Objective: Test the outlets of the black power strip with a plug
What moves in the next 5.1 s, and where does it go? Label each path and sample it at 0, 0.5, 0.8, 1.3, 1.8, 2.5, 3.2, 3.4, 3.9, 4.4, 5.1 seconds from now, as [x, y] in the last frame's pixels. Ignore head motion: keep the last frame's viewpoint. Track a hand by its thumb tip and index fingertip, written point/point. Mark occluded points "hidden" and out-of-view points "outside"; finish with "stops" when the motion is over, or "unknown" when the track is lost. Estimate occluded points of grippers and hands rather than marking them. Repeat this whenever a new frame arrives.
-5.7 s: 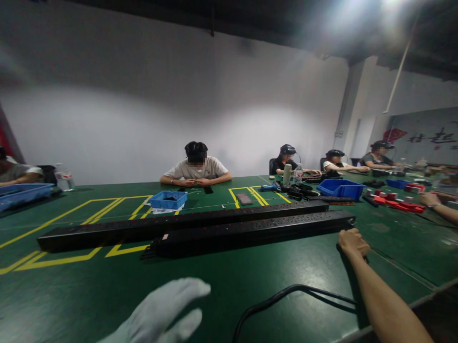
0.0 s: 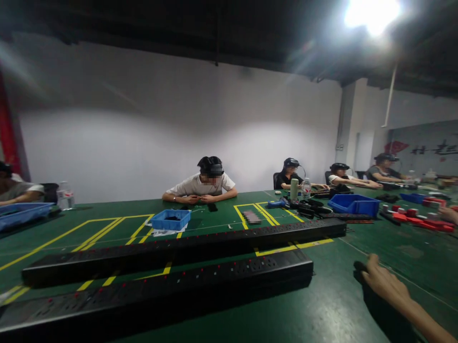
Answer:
long black power strip: hidden [194, 279] [194, 279] [197, 280] [201, 262] [180, 274] [183, 265] [182, 266] [183, 264] [173, 273] [175, 270]
black plug with cord: hidden [288, 258] [281, 257] [271, 256] [268, 257] stops

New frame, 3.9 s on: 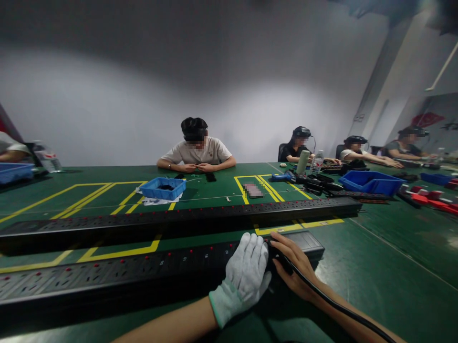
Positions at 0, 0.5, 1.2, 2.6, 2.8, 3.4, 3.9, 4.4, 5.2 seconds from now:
long black power strip: [140, 278] [133, 279] [135, 276] [133, 279] stops
left hand: [270, 271]/[268, 247] [273, 263]/[261, 234] [276, 263]/[263, 232] stops

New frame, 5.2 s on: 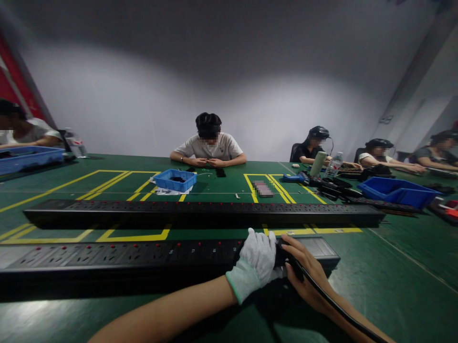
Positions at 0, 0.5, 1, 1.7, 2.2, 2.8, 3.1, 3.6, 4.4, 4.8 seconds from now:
long black power strip: [145, 267] [146, 265] [146, 265] [146, 261] [138, 263] [134, 261] [135, 264] [137, 266] [150, 258] [164, 248]
black plug with cord: [281, 250] [284, 244] [282, 247] [315, 224] [266, 235] [261, 238] [258, 248] [262, 253] [278, 251] [293, 246]
left hand: [287, 267]/[272, 233] [289, 268]/[271, 234] [248, 270]/[250, 241] [233, 267]/[237, 243] [231, 265]/[236, 244] [231, 267]/[235, 244] [230, 268]/[236, 245] [231, 267]/[236, 245] [248, 268]/[253, 244] [279, 265]/[279, 240]
right hand: [290, 261]/[282, 246] [295, 243]/[288, 233] [296, 245]/[289, 237] [325, 239]/[324, 229] [273, 234]/[268, 230] [265, 234]/[260, 231] [271, 256]/[260, 239] [283, 274]/[267, 249] [291, 271]/[279, 223] [302, 267]/[294, 229]

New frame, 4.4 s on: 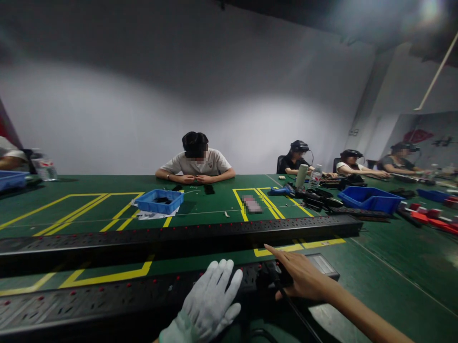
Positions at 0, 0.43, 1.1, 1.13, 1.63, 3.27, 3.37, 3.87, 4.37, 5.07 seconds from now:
long black power strip: [125, 307] [143, 292] [135, 301] [135, 302] [155, 319] [135, 325] [135, 325] [144, 308] [144, 309] [152, 302]
black plug with cord: [268, 274] [282, 268] [282, 267] [283, 267] [283, 272] [281, 274] [284, 270] stops
left hand: [237, 300]/[241, 272] [269, 291]/[267, 263] [279, 293]/[277, 270] [280, 294]/[277, 270] [277, 298]/[276, 272] outside outside/[292, 310] [282, 290]/[273, 256] [282, 292]/[274, 263] [281, 291]/[274, 263]
right hand: [282, 296]/[267, 244] [292, 290]/[281, 249] [288, 279]/[283, 258] [289, 279]/[283, 258] [290, 279]/[283, 260] [285, 275]/[279, 261] [287, 274]/[280, 262] [287, 271]/[285, 262] [290, 274]/[284, 264] [290, 264]/[284, 258]

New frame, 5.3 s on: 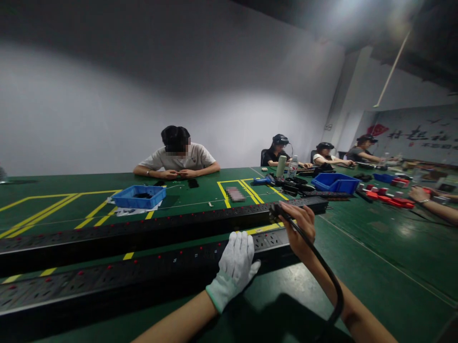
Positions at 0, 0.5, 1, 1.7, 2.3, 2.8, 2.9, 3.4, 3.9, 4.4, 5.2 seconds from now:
long black power strip: [135, 277] [133, 279] [126, 281] [127, 281] [127, 281] [126, 281] [127, 280] [134, 281] [140, 282] [140, 283] [137, 286]
black plug with cord: [276, 211] [273, 219] [242, 236] [240, 243] [240, 244] [238, 248] stops
left hand: [256, 259]/[253, 238] [232, 265]/[233, 241] [227, 263]/[228, 241] [227, 263]/[227, 242] [228, 264]/[227, 241] [227, 264]/[227, 242] [227, 264]/[228, 241] [233, 265]/[233, 242] stops
right hand: [282, 218]/[281, 210] [278, 222]/[276, 215] [247, 235]/[242, 230] [259, 249]/[240, 234] [256, 244]/[243, 233] [259, 251]/[239, 239] [259, 252]/[240, 240] [254, 256]/[242, 238] [249, 257]/[241, 238] stops

